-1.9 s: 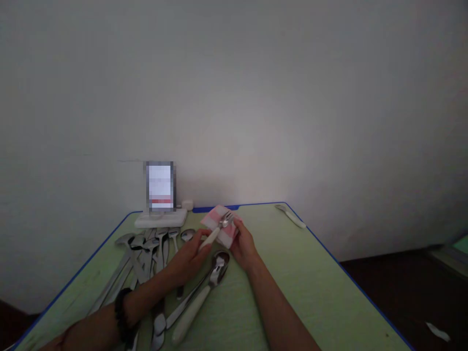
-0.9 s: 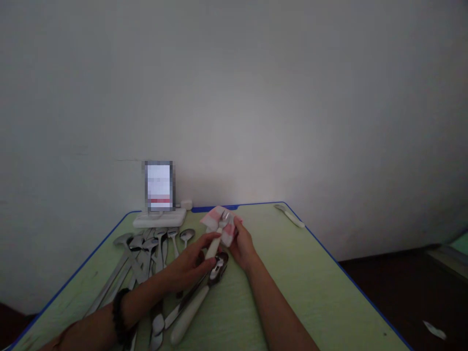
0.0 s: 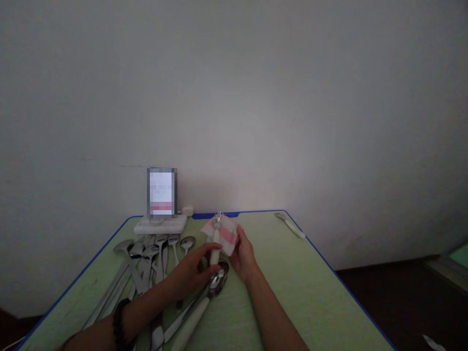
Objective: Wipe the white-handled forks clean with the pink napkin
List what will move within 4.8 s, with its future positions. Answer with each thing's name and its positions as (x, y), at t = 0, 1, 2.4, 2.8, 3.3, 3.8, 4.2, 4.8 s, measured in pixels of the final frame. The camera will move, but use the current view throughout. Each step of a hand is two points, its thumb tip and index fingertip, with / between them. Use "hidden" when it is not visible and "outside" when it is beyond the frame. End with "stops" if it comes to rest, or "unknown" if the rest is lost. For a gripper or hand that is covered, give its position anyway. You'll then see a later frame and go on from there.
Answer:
left hand: (217, 265)/(220, 249) (218, 266)/(226, 257) (218, 270)/(224, 261) (219, 275)/(221, 274) (216, 275)/(209, 277) (216, 273)/(216, 272) (215, 273)/(215, 272) (216, 271)/(220, 266)
right hand: (236, 223)/(225, 222) (233, 224)/(226, 224) (236, 223)/(217, 223) (238, 224)/(228, 222) (229, 225)/(222, 228) (235, 223)/(219, 225) (234, 223)/(220, 225) (224, 231)/(221, 230)

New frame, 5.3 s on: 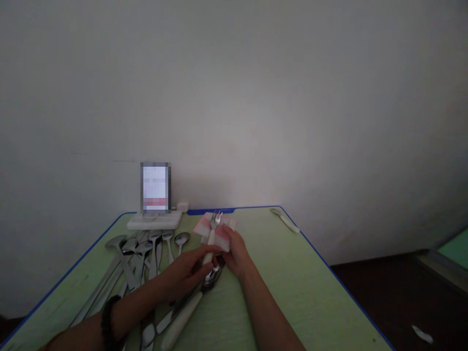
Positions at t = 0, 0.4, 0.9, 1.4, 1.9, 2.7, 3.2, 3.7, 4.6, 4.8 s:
white-handled fork: (211, 238) (210, 235) (210, 237) (215, 240) (217, 239) (214, 241) (215, 247) (214, 238) stops
pink and white napkin: (215, 230) (216, 232) (215, 232) (221, 227) (225, 225) (218, 226) stops
left hand: (212, 264)/(221, 251) (212, 259)/(218, 248) (210, 261)/(218, 250) (210, 262)/(213, 261) (209, 253)/(213, 251) (212, 260)/(217, 263) (212, 265)/(219, 268) (212, 256)/(216, 260) (209, 252)/(216, 255) (210, 252)/(217, 252)
right hand: (222, 224)/(218, 225) (220, 226)/(217, 225) (219, 226)/(217, 224) (240, 216)/(223, 218) (243, 217)/(228, 216) (222, 225)/(222, 220) (226, 221)/(222, 222) (231, 219)/(218, 224) (226, 222)/(222, 221) (222, 223)/(220, 222)

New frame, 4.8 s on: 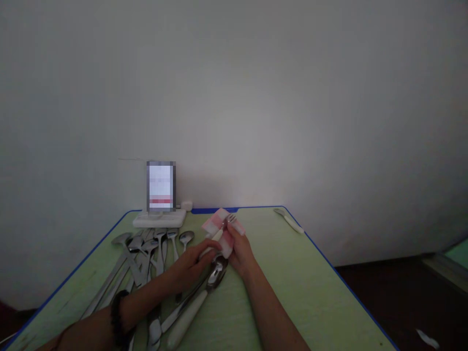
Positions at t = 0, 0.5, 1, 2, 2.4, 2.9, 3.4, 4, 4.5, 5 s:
white-handled fork: (219, 234) (220, 236) (223, 235) (222, 235) (222, 237) (211, 228) (218, 228) (223, 230) (217, 233) (221, 234)
pink and white napkin: (222, 228) (225, 228) (226, 228) (226, 228) (225, 228) (225, 228) (222, 232) (229, 228) (230, 231) (233, 231)
left hand: (215, 252)/(221, 251) (214, 248)/(219, 236) (214, 248)/(218, 242) (211, 245)/(216, 237) (210, 249)/(220, 245) (211, 242)/(215, 232) (207, 236)/(206, 229) (210, 243)/(209, 235) (210, 243)/(211, 237) (207, 243)/(216, 237)
right hand: (227, 223)/(225, 221) (230, 221)/(229, 221) (231, 221)/(229, 220) (232, 220)/(229, 219) (231, 221)/(228, 221) (236, 217)/(226, 217) (227, 223)/(225, 219) (238, 218)/(233, 219) stops

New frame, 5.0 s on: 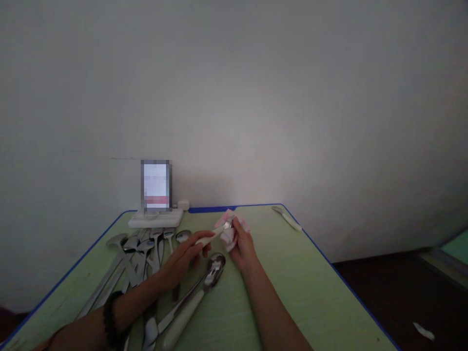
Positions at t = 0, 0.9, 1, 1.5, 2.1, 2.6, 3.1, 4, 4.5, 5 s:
pink and white napkin: (229, 228) (227, 221) (228, 221) (231, 222) (216, 226) (213, 229) (213, 228) (211, 229) (220, 225) (221, 226)
left hand: (202, 241)/(212, 234) (206, 239)/(210, 239) (208, 241)/(211, 243) (211, 246)/(217, 241) (209, 242)/(207, 260) (210, 241)/(202, 261) (210, 243)/(204, 261) (209, 241)/(210, 262) (207, 240)/(210, 261) (212, 245)/(207, 268)
right hand: (233, 217)/(231, 219) (243, 213)/(232, 212) (237, 214)/(231, 213) (232, 217)/(230, 216) (227, 217)/(218, 220) (217, 225)/(214, 225) (218, 225)/(214, 224) (215, 228)/(212, 228) (225, 220)/(221, 221) (224, 221)/(222, 222)

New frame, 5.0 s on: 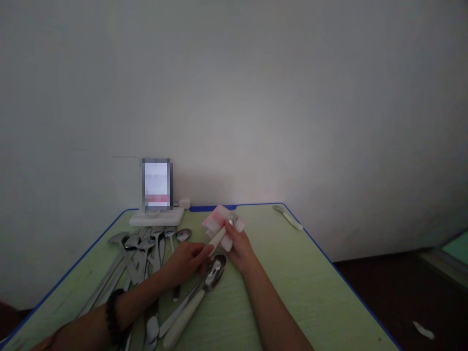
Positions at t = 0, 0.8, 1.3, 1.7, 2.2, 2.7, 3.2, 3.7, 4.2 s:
white-handled fork: (222, 233) (222, 231) (218, 235) (214, 232) (212, 237) (216, 242) stops
left hand: (213, 244)/(208, 266) (209, 241)/(204, 261) (211, 243)/(211, 251) (205, 241)/(211, 234) (206, 244)/(216, 237) (211, 258)/(222, 255) (212, 262)/(223, 261) stops
right hand: (225, 220)/(223, 221) (235, 215)/(233, 216) (229, 217)/(227, 216) (238, 214)/(232, 215) (235, 215)/(229, 215) (231, 217)/(225, 217) (227, 219)/(222, 220) stops

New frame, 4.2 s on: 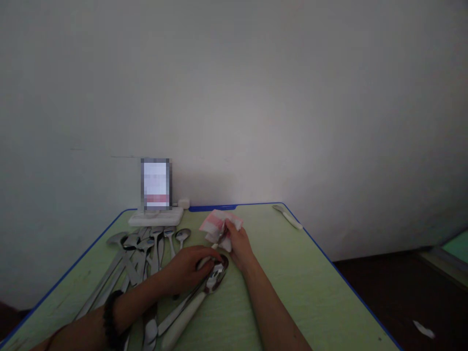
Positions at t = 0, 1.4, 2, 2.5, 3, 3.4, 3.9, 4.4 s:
white-handled fork: (215, 245) (221, 237) (220, 229) (220, 226) (219, 225) (219, 224) (218, 229) (222, 235)
pink and white napkin: (219, 227) (226, 221) (217, 225) (214, 225) (210, 228) (208, 227) (213, 227) (225, 221)
left hand: (212, 261)/(222, 262) (212, 254)/(222, 254) (212, 250)/(219, 241) (211, 245)/(207, 262) (211, 244)/(208, 263) (211, 244)/(210, 261) (213, 245)/(210, 263) (214, 251)/(205, 271)
right hand: (227, 219)/(221, 219) (236, 213)/(231, 216) (223, 220)/(219, 221) (221, 223)/(217, 222) (216, 228)/(213, 225) (215, 230)/(213, 227) (219, 226)/(218, 222) (230, 217)/(229, 215)

